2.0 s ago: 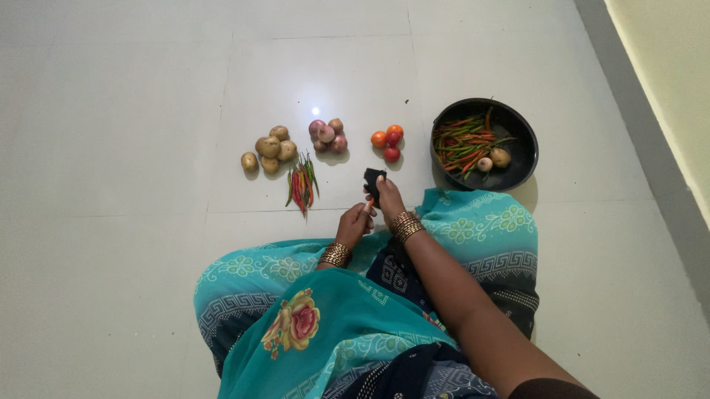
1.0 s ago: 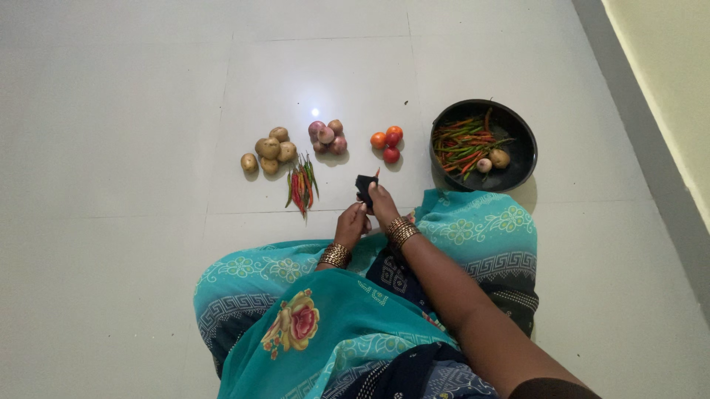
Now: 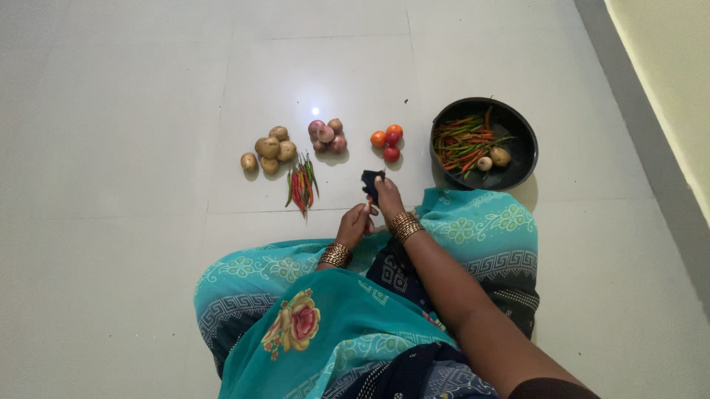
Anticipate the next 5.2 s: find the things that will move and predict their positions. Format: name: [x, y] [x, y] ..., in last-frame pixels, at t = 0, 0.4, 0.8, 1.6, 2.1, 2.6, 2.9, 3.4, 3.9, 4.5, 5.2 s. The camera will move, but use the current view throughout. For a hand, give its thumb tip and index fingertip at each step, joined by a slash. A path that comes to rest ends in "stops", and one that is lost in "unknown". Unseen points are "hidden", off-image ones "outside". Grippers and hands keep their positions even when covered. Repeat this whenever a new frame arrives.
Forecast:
small black cloth: [371, 181] [364, 187] [373, 179] [376, 177] [402, 162] [395, 162] [393, 163] [394, 171] [368, 190] stops
red chili pepper: [369, 199] [375, 175] [371, 199] [375, 201] [392, 187] [385, 191] [385, 191] [386, 196] [379, 179] [384, 178] [377, 181]
left hand: [367, 206]/[375, 215] [364, 205]/[367, 209] [366, 207]/[372, 213] [355, 204]/[369, 212] [370, 198]/[370, 203] [390, 247]/[376, 245] [387, 248]/[374, 241] [383, 214]/[375, 207] [371, 207]/[369, 208] [374, 207]/[373, 209] [371, 206]/[367, 208]
right hand: [378, 177]/[369, 184] [372, 183]/[364, 189] [382, 176]/[373, 182] [384, 172]/[374, 176] [415, 159]/[403, 160] [407, 156]/[391, 159] [404, 157]/[389, 159] [405, 167]/[391, 169] [377, 183]/[369, 193] [381, 182]/[374, 190] [370, 191]/[366, 200]

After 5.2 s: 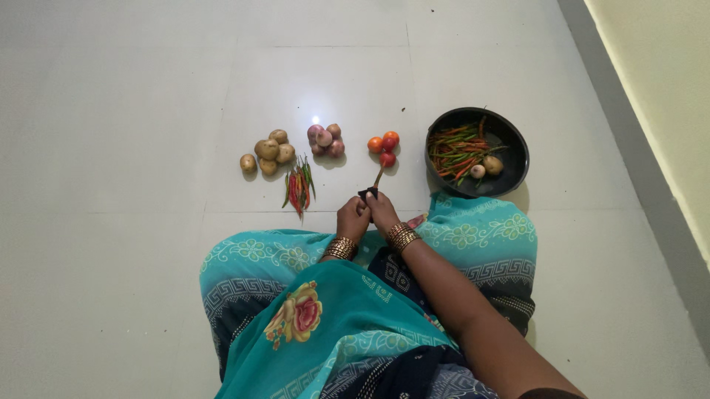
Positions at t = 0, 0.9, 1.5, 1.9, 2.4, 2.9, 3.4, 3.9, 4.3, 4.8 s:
small black cloth: [367, 194] [379, 186] [379, 187] [371, 191] [389, 180] [383, 183] [373, 188] [377, 189] [388, 181] [383, 184]
red chili pepper: [376, 183] [380, 200] [378, 202] [380, 179] [386, 202] [381, 203] [381, 186] [381, 195] [384, 202] [380, 203]
left hand: [370, 207]/[365, 209] [378, 208]/[378, 213] [375, 207]/[377, 216] [372, 205]/[376, 215] [382, 211]/[382, 217] [377, 208]/[380, 216] stops
right hand: [369, 193]/[364, 202] [388, 181]/[377, 187] [387, 180]/[378, 190] [381, 185]/[371, 192] [397, 176]/[387, 180] [392, 177]/[383, 184] [383, 183]/[375, 191] [385, 183]/[375, 192] [396, 176]/[386, 181] [392, 178]/[381, 183]

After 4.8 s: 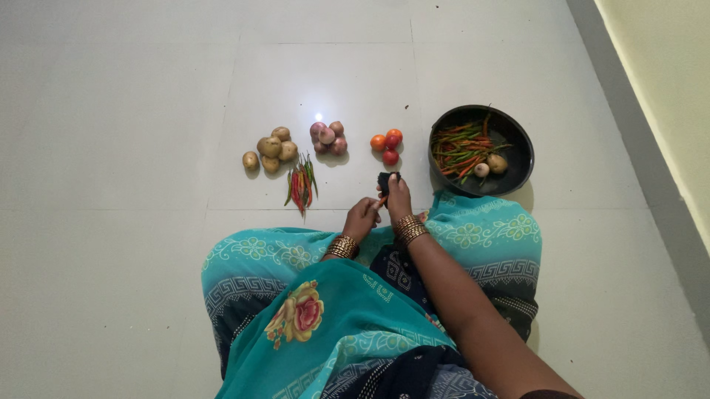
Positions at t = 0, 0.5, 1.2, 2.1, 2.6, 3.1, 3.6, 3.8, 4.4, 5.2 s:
small black cloth: [385, 181] [371, 188] [368, 191] [377, 186] [369, 190] [379, 184] [384, 181] [370, 190] stops
red chili pepper: [382, 199] [382, 177] [380, 177] [381, 191] [380, 178] [379, 197] [381, 200] [382, 179] stops
right hand: [394, 174]/[383, 180] [381, 182]/[372, 191] [378, 183]/[371, 190] [387, 179]/[379, 186] [379, 183]/[374, 191] [391, 176]/[380, 183] [395, 173]/[383, 183] [380, 182]/[373, 191] stops

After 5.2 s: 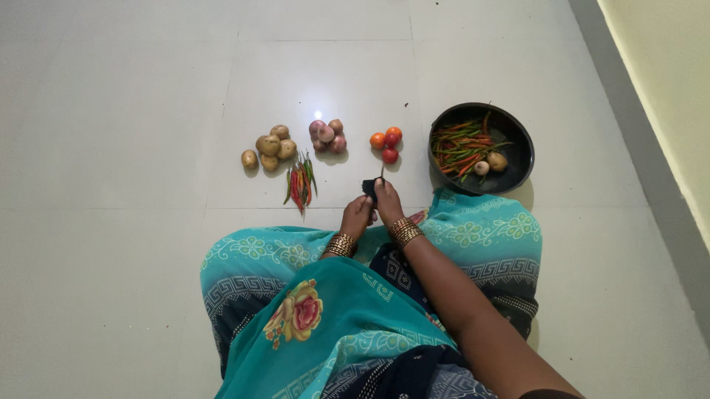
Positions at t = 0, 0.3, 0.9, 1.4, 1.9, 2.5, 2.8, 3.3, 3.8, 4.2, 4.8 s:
small black cloth: [369, 187] [382, 182] [385, 179] [378, 184] [385, 183] [386, 185] [384, 186] [376, 191] [371, 191] [376, 188] [370, 187]
red chili pepper: [380, 176] [381, 199] [384, 200] [379, 198] [370, 185] [343, 190] [364, 191] [369, 191] [368, 188] [370, 191] [367, 182]
left hand: [371, 199]/[375, 210] [378, 202]/[384, 210] [379, 204]/[384, 213] [375, 201]/[381, 210] [363, 191]/[362, 184] [352, 189]/[358, 193] [370, 200]/[373, 205] [373, 202]/[372, 209] [373, 203]/[372, 207] stops
right hand: [380, 179]/[372, 186] [392, 172]/[383, 181] [395, 171]/[385, 179] [389, 174]/[381, 182] [395, 173]/[385, 180] [399, 173]/[388, 182] [395, 174]/[386, 184] [387, 175]/[369, 188] [379, 180]/[367, 188] [386, 176]/[368, 186] [368, 190]/[362, 195]

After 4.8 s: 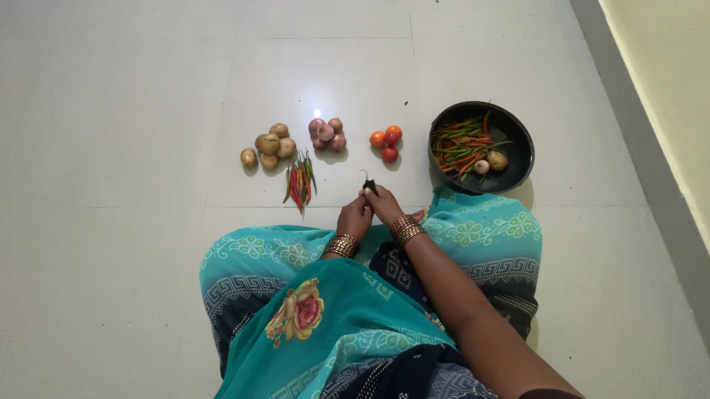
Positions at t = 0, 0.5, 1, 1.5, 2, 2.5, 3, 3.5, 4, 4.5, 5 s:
red chili pepper: [367, 181] [372, 185] [376, 179] [377, 179] [381, 180] [377, 197] [380, 181] [376, 179] [378, 178] [379, 191] [379, 195]
right hand: [368, 189]/[362, 194] [390, 174]/[372, 178] [377, 181]/[365, 189] [372, 187]/[365, 194] [376, 182]/[368, 191] [384, 178]/[375, 185] [380, 179]/[371, 189] [370, 183]/[366, 195] [373, 183]/[368, 193] [383, 177]/[376, 185] [386, 177]/[379, 185]

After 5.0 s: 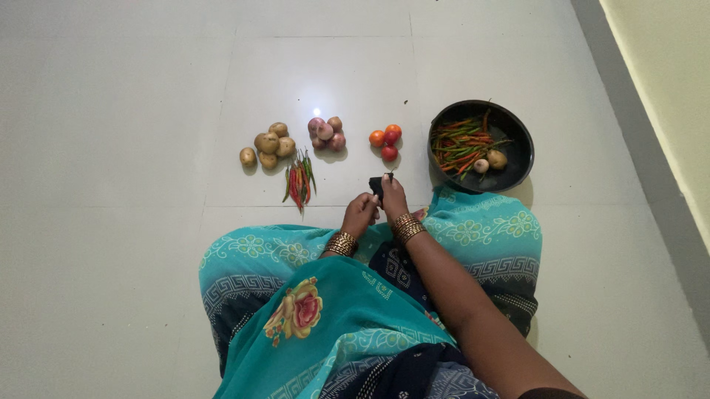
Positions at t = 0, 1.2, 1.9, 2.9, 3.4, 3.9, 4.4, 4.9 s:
red chili pepper: [378, 194] [378, 189] [378, 193] [377, 178] [378, 177] [377, 190] [378, 192] [379, 179]

